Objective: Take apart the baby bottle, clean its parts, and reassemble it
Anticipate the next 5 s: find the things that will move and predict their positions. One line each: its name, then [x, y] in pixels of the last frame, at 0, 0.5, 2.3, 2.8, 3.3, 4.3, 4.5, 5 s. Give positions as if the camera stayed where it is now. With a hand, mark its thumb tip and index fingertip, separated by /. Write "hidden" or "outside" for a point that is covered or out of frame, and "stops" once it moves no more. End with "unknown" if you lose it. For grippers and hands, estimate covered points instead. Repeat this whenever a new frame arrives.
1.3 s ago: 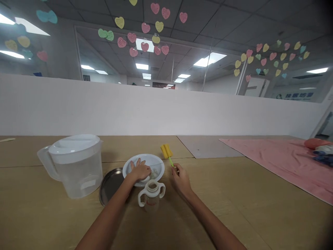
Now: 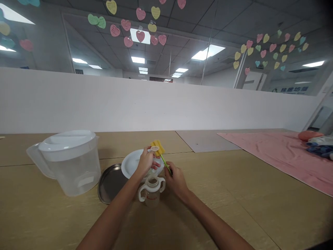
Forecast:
yellow sponge brush with green handle: [161, 154] [162, 151] [157, 160] [158, 158] [160, 158] [165, 157] [163, 158] [160, 157]
bottle straw with disc and weighted end: [154, 149] [151, 144] hidden [108, 183] stops
clear bottle cap: hidden hidden hidden hidden [143, 164] [152, 140] [154, 148] [119, 145]
left hand: [154, 151]/[154, 148] [151, 140]/[151, 145] [117, 165]/[119, 168] [151, 170]/[151, 168] [139, 162]/[142, 154] [153, 143]/[150, 134] [158, 156]/[155, 144] [129, 150]/[128, 140]
right hand: [166, 168]/[163, 166] [168, 163]/[164, 163] [168, 169]/[165, 167] [169, 168]/[166, 165] [169, 167]/[167, 166] [173, 167]/[170, 163] [172, 168]/[168, 164] [170, 167]/[167, 164]

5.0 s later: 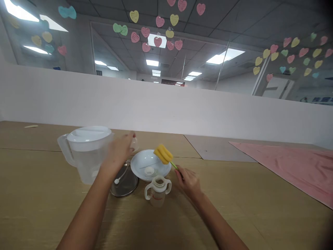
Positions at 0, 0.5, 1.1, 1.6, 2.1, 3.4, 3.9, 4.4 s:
clear bottle cap: [133, 144] [127, 157] [121, 171] stops
silicone bottle nipple: hidden hidden [156, 165] [154, 155] [127, 172] [130, 182] [130, 182] hidden
white bottle collar ring: [150, 170] [150, 170] [150, 170] [150, 170] [150, 170] [153, 154] [129, 162] [128, 179]

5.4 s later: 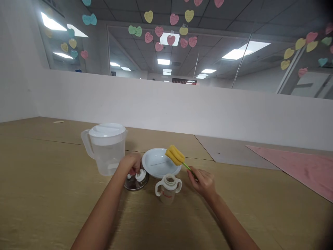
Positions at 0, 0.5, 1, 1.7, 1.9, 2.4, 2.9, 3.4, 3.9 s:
yellow sponge brush with green handle: [180, 160] [180, 161] [186, 156] [192, 149] [195, 153] [179, 162] [193, 150] [184, 165] [183, 170]
baby bottle body with white handles: [168, 189] [168, 189] [168, 189] [175, 180] [166, 154] [169, 153] [150, 139] [171, 181] [168, 188]
left hand: [138, 176]/[140, 172] [139, 176]/[138, 173] [168, 182]/[172, 166] [171, 189]/[181, 174] [167, 162]/[172, 149] [169, 156]/[177, 155] [154, 144]/[160, 136] [175, 183]/[180, 159] [171, 177]/[174, 166]
right hand: [190, 172]/[189, 169] [190, 172]/[189, 169] [194, 172]/[191, 167] [197, 168]/[195, 161] [196, 171]/[194, 166] [188, 173]/[181, 168] [199, 168]/[196, 164] [190, 179]/[187, 177] [186, 175]/[188, 179]

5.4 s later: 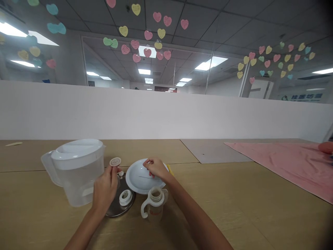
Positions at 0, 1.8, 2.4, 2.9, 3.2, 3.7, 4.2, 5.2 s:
bottle straw with disc and weighted end: [115, 163] [128, 179] [130, 180] [133, 179] [134, 179] [133, 178] [135, 180] [138, 182]
thin wire straw brush: [147, 177] hidden hidden hidden [149, 147] [154, 161] [146, 168] [136, 175]
left hand: [116, 168]/[119, 169] [132, 176]/[135, 178] [135, 178]/[138, 178] [136, 179]/[139, 178] [137, 180]/[139, 178] [137, 180]/[139, 179] [138, 181]/[141, 179] [141, 182]/[144, 183]
right hand: [146, 165]/[144, 167] outside/[114, 240] outside [146, 233]/[141, 236] [154, 147]/[147, 146] [151, 144]/[150, 165] [139, 155]/[143, 173] [134, 160]/[141, 176]

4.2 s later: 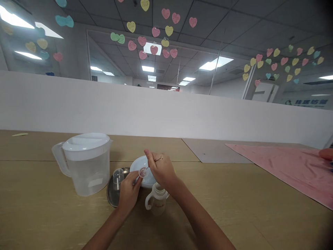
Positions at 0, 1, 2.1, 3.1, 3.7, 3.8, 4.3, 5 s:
bottle straw with disc and weighted end: [142, 174] [144, 175] [143, 176] [145, 176] [144, 177] [144, 177] [147, 172] [154, 176]
thin wire straw brush: [153, 162] [147, 168] hidden [167, 153] [160, 166] [159, 167] [155, 170] [147, 174]
left hand: [143, 175]/[145, 173] [145, 176]/[148, 178] [146, 176]/[147, 179] [147, 177]/[148, 182] [148, 178]/[149, 180] [148, 178]/[149, 179] [147, 176]/[149, 180] [131, 168]/[133, 167]
right hand: [146, 151]/[149, 168] [143, 154]/[148, 170] [140, 165]/[141, 171] [180, 133]/[184, 151] [170, 159]/[168, 159] [171, 158]/[168, 158] [148, 180]/[144, 177] [158, 180]/[154, 181]

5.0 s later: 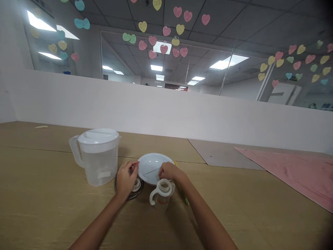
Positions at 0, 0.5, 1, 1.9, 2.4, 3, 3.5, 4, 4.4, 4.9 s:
bottle straw with disc and weighted end: [159, 174] [155, 158] [163, 158] [164, 186] [164, 186] [164, 186] hidden hidden hidden hidden
silicone bottle nipple: hidden hidden hidden hidden [139, 165] [141, 165] [144, 166] [146, 159] [143, 166] [141, 174]
white bottle collar ring: [136, 185] [136, 185] [136, 185] [140, 171] [142, 162] [149, 164] [143, 166] [147, 160] [144, 166] [141, 175]
left hand: [137, 164]/[139, 163] [133, 161]/[135, 161] [134, 162]/[137, 164] [136, 175]/[137, 171] [137, 172]/[136, 167] [141, 169]/[143, 167] [136, 168]/[136, 163] [140, 168]/[142, 169] [137, 172]/[140, 167] [140, 175]/[141, 171]
right hand: [162, 178]/[159, 179] [155, 158]/[153, 158] [164, 158]/[160, 160] [170, 169]/[160, 167] [152, 175]/[145, 155] [146, 177]/[143, 161] [137, 175]/[138, 162] [139, 164]/[143, 157] [137, 173]/[139, 163] [137, 183]/[137, 175]

